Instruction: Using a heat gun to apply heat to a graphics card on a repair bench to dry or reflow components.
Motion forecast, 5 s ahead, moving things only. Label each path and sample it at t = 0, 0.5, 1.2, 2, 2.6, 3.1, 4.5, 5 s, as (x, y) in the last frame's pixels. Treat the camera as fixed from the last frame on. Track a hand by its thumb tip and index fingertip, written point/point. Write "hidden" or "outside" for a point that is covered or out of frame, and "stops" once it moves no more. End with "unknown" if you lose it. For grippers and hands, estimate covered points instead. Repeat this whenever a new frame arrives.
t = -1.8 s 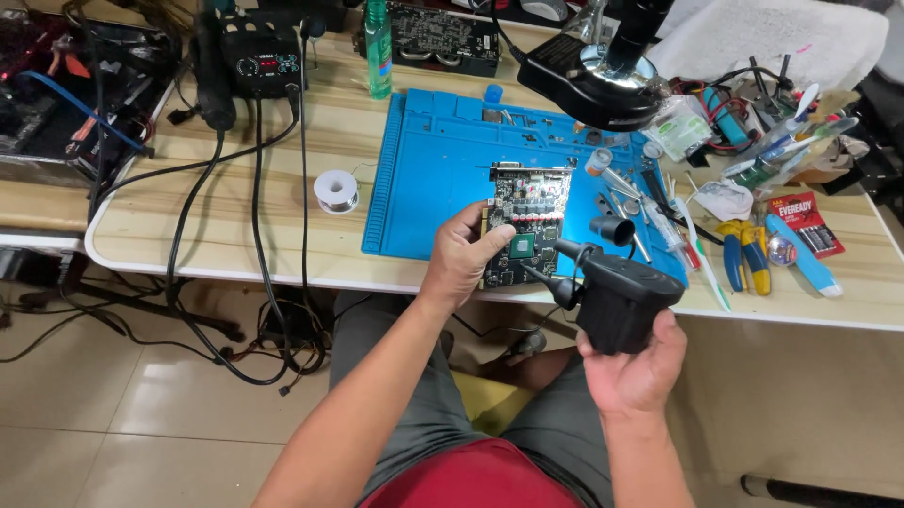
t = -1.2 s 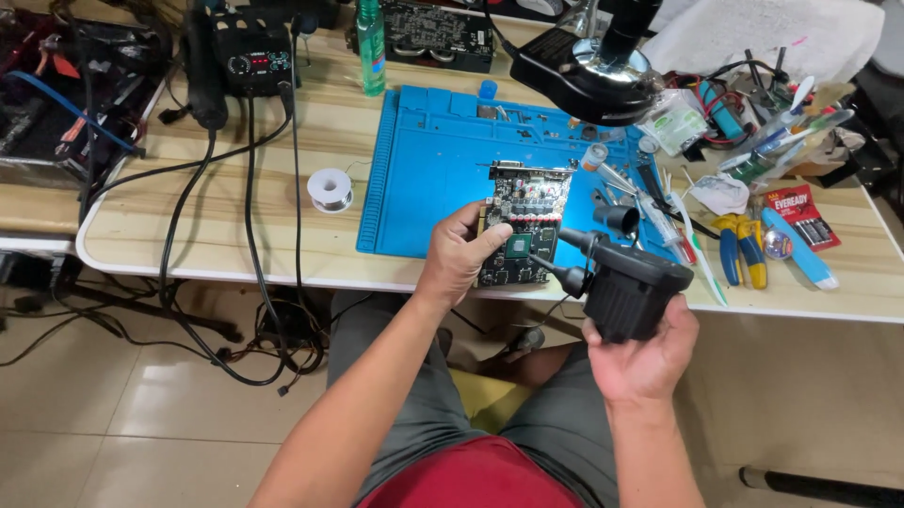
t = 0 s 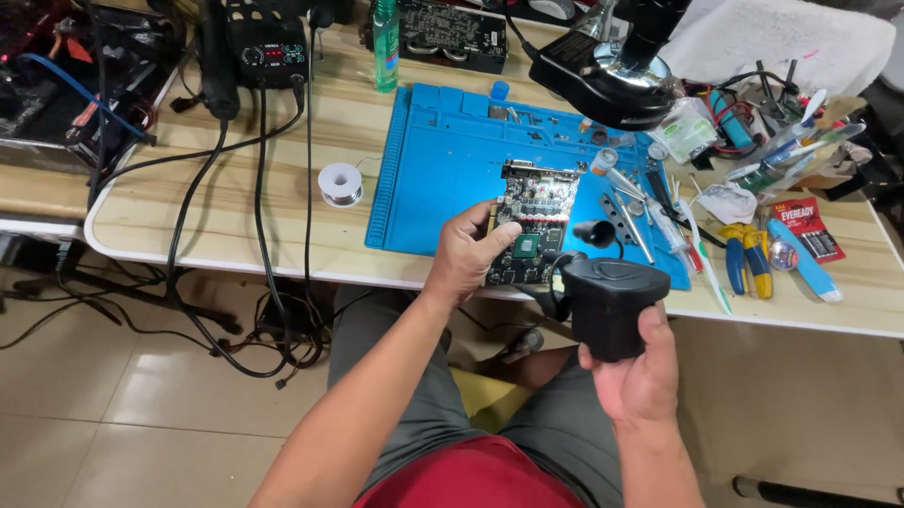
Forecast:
black electric air blower with nozzles: (613, 302) (633, 304) (615, 317) (586, 303) (618, 316) (622, 336) (576, 338) (584, 322)
left hand: (518, 224)/(519, 212) (516, 224)/(513, 205) (509, 221)/(506, 199) (515, 227)/(516, 200) (513, 222)/(513, 205) (505, 214)/(507, 196) (507, 219)/(501, 197) (509, 226)/(500, 199)
right hand: (650, 312)/(625, 284) (682, 312)/(640, 290) (655, 331)/(624, 301) (608, 318)/(602, 276) (659, 327)/(631, 300) (664, 350)/(627, 316) (594, 363)/(595, 305) (605, 344)/(595, 294)

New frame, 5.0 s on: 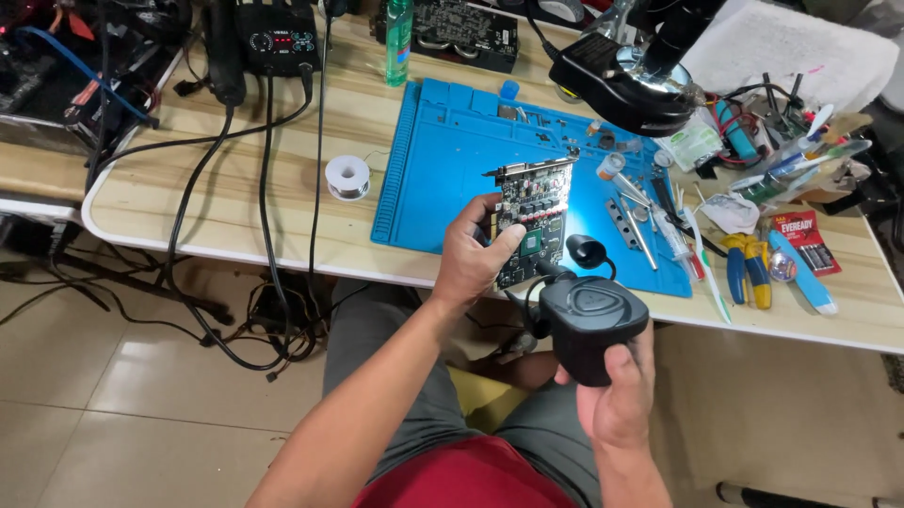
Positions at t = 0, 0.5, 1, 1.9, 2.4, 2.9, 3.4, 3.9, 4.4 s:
black electric air blower with nozzles: (593, 326) (602, 322) (588, 339) (589, 345) (581, 326) (643, 316) (639, 311) (610, 336) (618, 320)
left hand: (520, 226)/(511, 198) (522, 225)/(512, 199) (517, 218)/(509, 195) (515, 217)/(510, 196) (513, 213)/(516, 197) (506, 210)/(507, 202) stops
right hand: (615, 348)/(604, 298) (646, 330)/(601, 298) (627, 353)/(597, 318) (616, 366)/(590, 323) (621, 347)/(586, 301) (692, 327)/(650, 296) (688, 323)/(644, 291) (651, 352)/(624, 315) (663, 333)/(625, 292)

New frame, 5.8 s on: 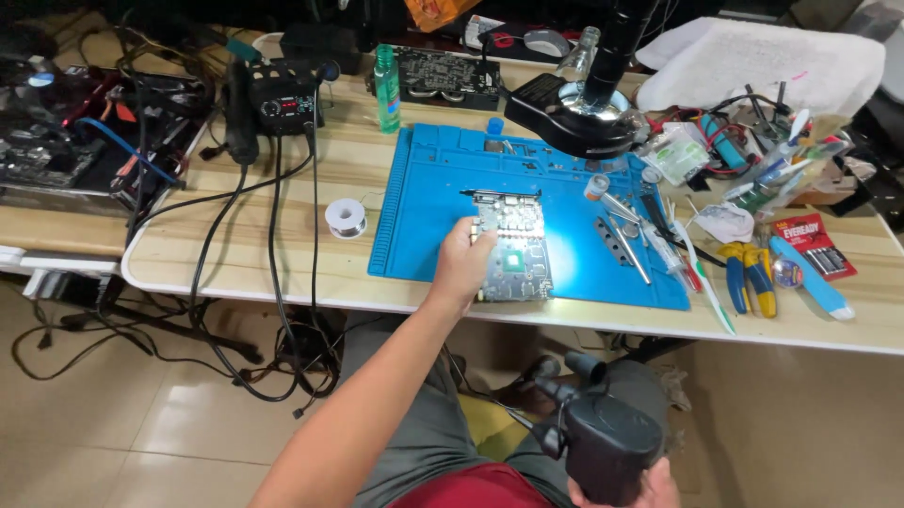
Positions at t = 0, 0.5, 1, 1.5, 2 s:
black electric air blower with nozzles: (610, 444) (569, 428) (503, 402) (401, 422) (282, 500)
left hand: (491, 231)/(496, 225) (501, 228)/(482, 216) (437, 465)/(450, 445) (386, 463)/(395, 417) outside/(263, 464)

